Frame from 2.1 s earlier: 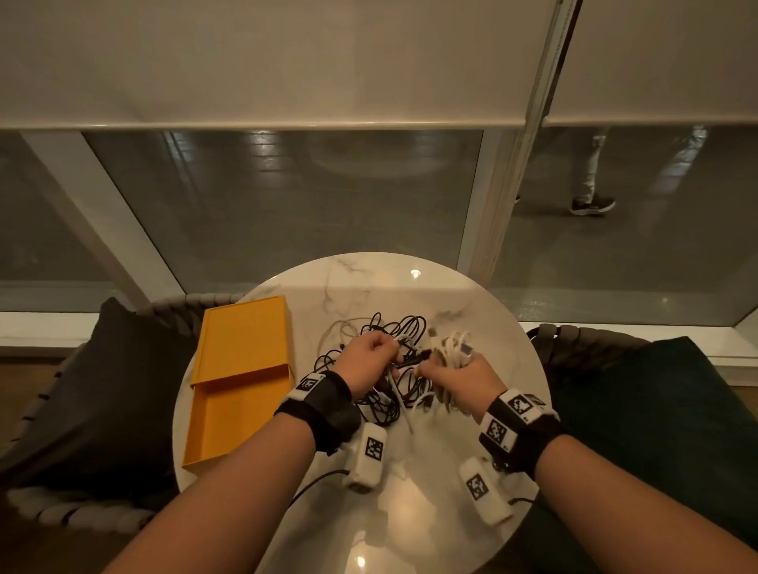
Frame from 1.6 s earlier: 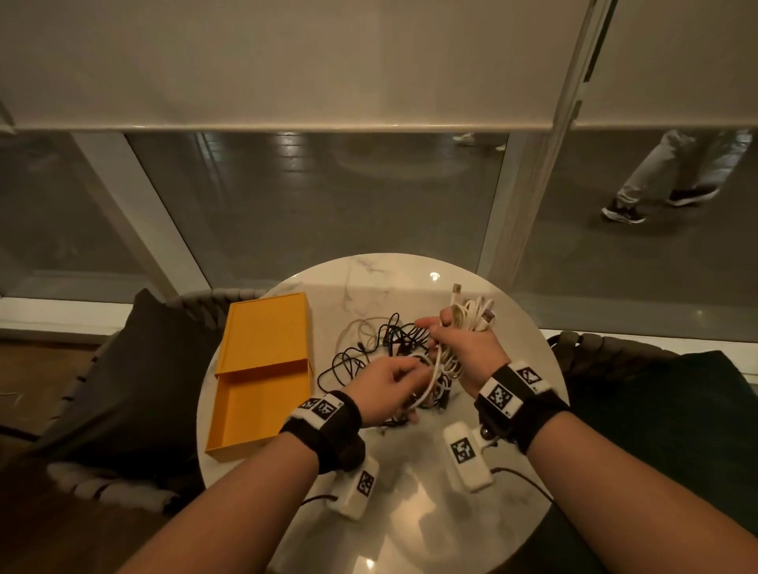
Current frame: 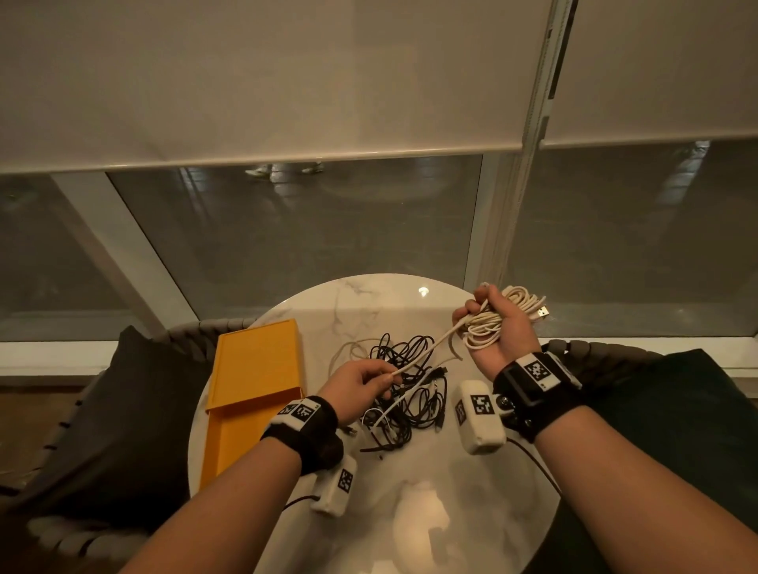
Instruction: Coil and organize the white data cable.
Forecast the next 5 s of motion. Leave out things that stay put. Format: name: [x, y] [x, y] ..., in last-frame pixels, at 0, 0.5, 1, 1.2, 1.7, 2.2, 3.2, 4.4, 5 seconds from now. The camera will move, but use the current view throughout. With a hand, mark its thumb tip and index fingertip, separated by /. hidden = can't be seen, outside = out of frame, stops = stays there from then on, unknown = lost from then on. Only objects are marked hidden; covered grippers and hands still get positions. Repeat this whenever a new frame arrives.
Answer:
white data cable bundle: [497, 318] [512, 303] [531, 293] [569, 281] [595, 313] [522, 361] [462, 335] [479, 323] [504, 326]
left hand: [392, 374]/[404, 380] [381, 372]/[392, 381] [381, 364]/[384, 373] [366, 346]/[371, 352] [295, 289]/[305, 298] [234, 281]/[283, 279] [426, 330]/[430, 299] [435, 385]/[420, 317] [377, 337]/[382, 345]
right hand: [489, 284]/[482, 290] [502, 267]/[493, 267] [518, 258]/[508, 259] [566, 239]/[552, 242] [590, 272]/[578, 274] [505, 328]/[506, 342] [436, 322]/[429, 320] [456, 292]/[457, 299] [493, 285]/[492, 301]

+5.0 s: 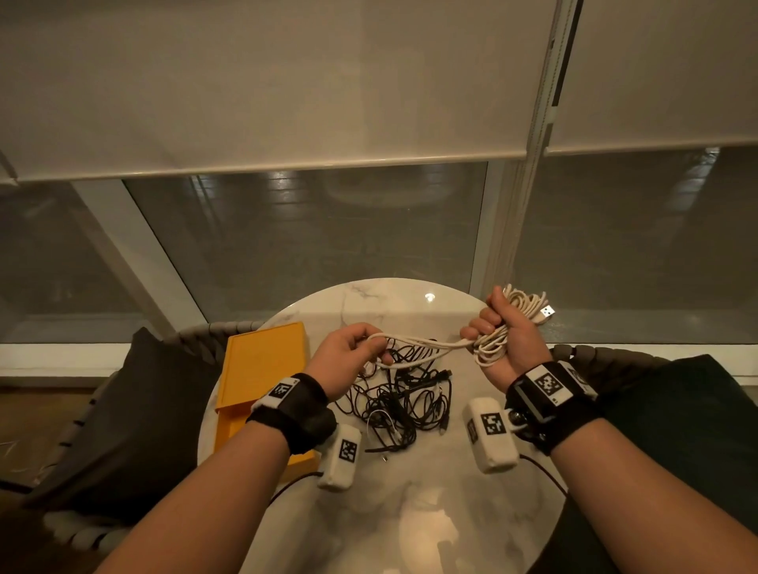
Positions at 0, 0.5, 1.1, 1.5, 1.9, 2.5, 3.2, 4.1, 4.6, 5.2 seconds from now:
white data cable bundle: [506, 327] [500, 337] [451, 349] [449, 346] [437, 349] [424, 360] [462, 397] [452, 414] [423, 399] [432, 396]
left hand: [382, 337]/[387, 345] [385, 331]/[390, 349] [422, 336]/[428, 310] [421, 331]/[412, 296] [426, 370]/[422, 364] [410, 387]/[406, 369] [370, 427]/[377, 419] [357, 418]/[358, 401] [371, 391]/[378, 377] [406, 387]/[411, 374]
right hand: [495, 287]/[494, 302] [469, 310]/[480, 325] [413, 365]/[416, 347] [414, 351]/[417, 336] [401, 336]/[396, 333] [394, 343]/[392, 343] [431, 391]/[436, 388] [427, 409]/[429, 410] [394, 405]/[399, 395] [405, 403]/[407, 391]

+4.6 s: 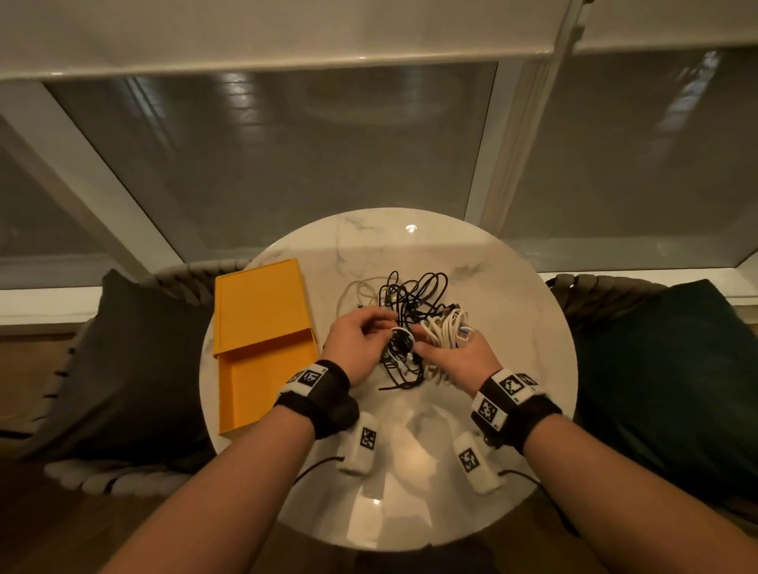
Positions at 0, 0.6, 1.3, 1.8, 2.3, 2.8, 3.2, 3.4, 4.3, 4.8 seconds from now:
white data cable bundle: [445, 337] [459, 335] [456, 339] [464, 310] [497, 319] [486, 312] [488, 299] [503, 286] [473, 349] [493, 295]
left hand: [388, 331]/[397, 316] [431, 326]/[439, 313] [434, 336]/[434, 324] [372, 298]/[378, 289] [378, 287]/[382, 303] [383, 229]/[391, 232] [410, 293]/[412, 287] [376, 329]/[370, 298] [405, 263]/[419, 261] [447, 333]/[452, 344]
right hand: [415, 344]/[418, 333] [428, 342]/[430, 330] [426, 353]/[426, 338] [438, 305]/[441, 306] [470, 313]/[474, 316] [459, 302]/[459, 306] [468, 272]/[462, 277] [485, 260]/[487, 270] [443, 359]/[441, 346] [471, 272]/[465, 273]

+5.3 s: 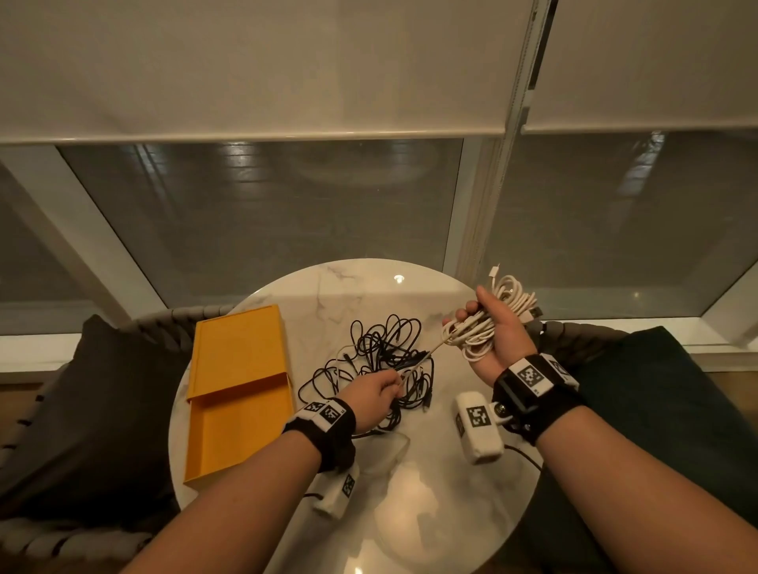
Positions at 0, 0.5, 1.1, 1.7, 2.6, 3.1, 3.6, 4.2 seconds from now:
white data cable bundle: [491, 318] [502, 325] [480, 367] [481, 397] [434, 369] [462, 350] [470, 360] [454, 364]
left hand: [395, 382]/[400, 395] [395, 416]/[401, 430] [339, 382]/[347, 374] [346, 347]/[347, 353] [386, 345]/[395, 327] [430, 366]/[428, 348] [442, 335]/[450, 315] [422, 330]/[426, 309]
right hand: [474, 288]/[472, 301] [482, 304]/[481, 299] [459, 354]/[461, 354] [457, 384]/[460, 385] [415, 349]/[400, 350] [438, 335]/[435, 341] [444, 354]/[440, 348] [423, 342]/[427, 357]

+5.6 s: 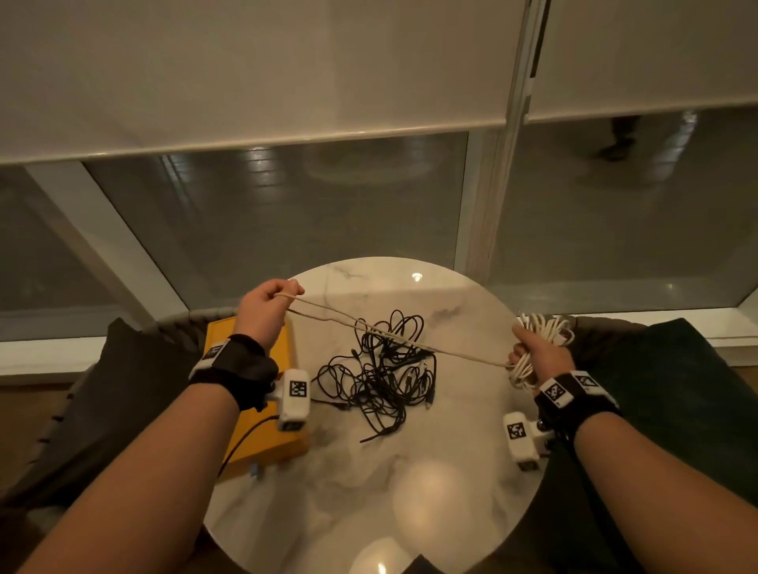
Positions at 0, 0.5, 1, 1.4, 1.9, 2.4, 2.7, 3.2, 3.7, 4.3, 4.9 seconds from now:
white data cable bundle: [535, 347] [531, 363] [502, 379] [463, 348] [430, 329] [448, 322] [445, 319] [495, 311] [502, 317] [489, 326] [438, 350]
left hand: [292, 283]/[302, 289] [273, 279]/[287, 281] [306, 272]/[322, 271] [380, 304]/[396, 317] [406, 317]/[412, 319] [404, 324]/[405, 328] [418, 327]/[419, 326] [407, 339]/[408, 349] [363, 339]/[371, 344] [355, 322]/[357, 340] [414, 314]/[412, 331]
right hand: [512, 329]/[523, 344] [502, 345]/[516, 357] [474, 365]/[479, 376] [435, 333]/[438, 338] [402, 316]/[405, 313] [423, 303]/[415, 304] [414, 311]/[416, 308] [476, 282]/[476, 283] [487, 287]/[485, 300] [472, 297]/[474, 311] [402, 349]/[406, 327]

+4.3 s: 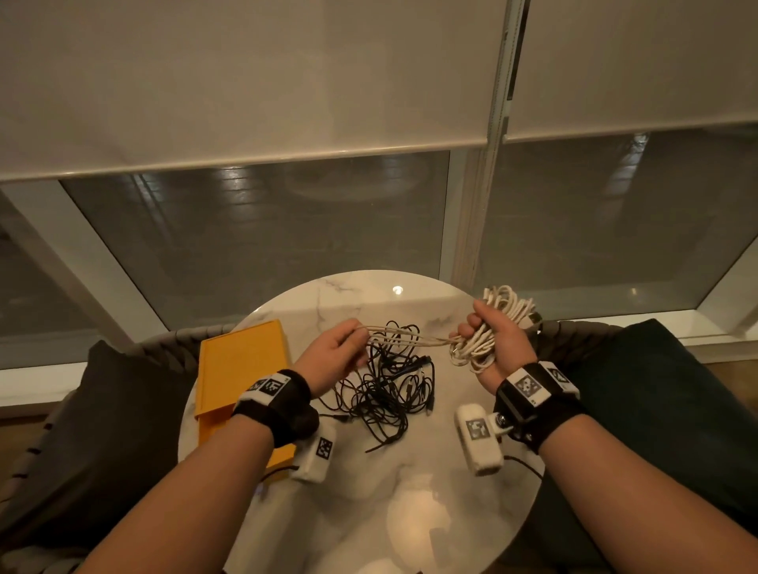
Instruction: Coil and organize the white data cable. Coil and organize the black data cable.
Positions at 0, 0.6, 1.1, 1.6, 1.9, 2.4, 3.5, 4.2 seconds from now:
white data cable bundle: [493, 328] [448, 351] [469, 339] [455, 359] [442, 373] [433, 398] [447, 423] [416, 376]
tangled black data cable: [387, 382] [387, 382] [387, 382] [387, 382] [387, 382] [387, 382] [375, 365] [403, 351]
left hand: [364, 330]/[367, 347] [426, 318]/[424, 334] [455, 339]/[446, 332] [464, 392]/[455, 365] [456, 407]/[436, 385] [429, 440]/[410, 412] [365, 410]/[371, 394] [387, 343]/[380, 331]
right hand: [474, 301]/[478, 315] [414, 353]/[416, 332] [434, 338]/[433, 334] [425, 357]/[416, 350] [413, 371]/[406, 374] [406, 395]/[405, 390] [420, 412]/[422, 418] [389, 375]/[390, 359]

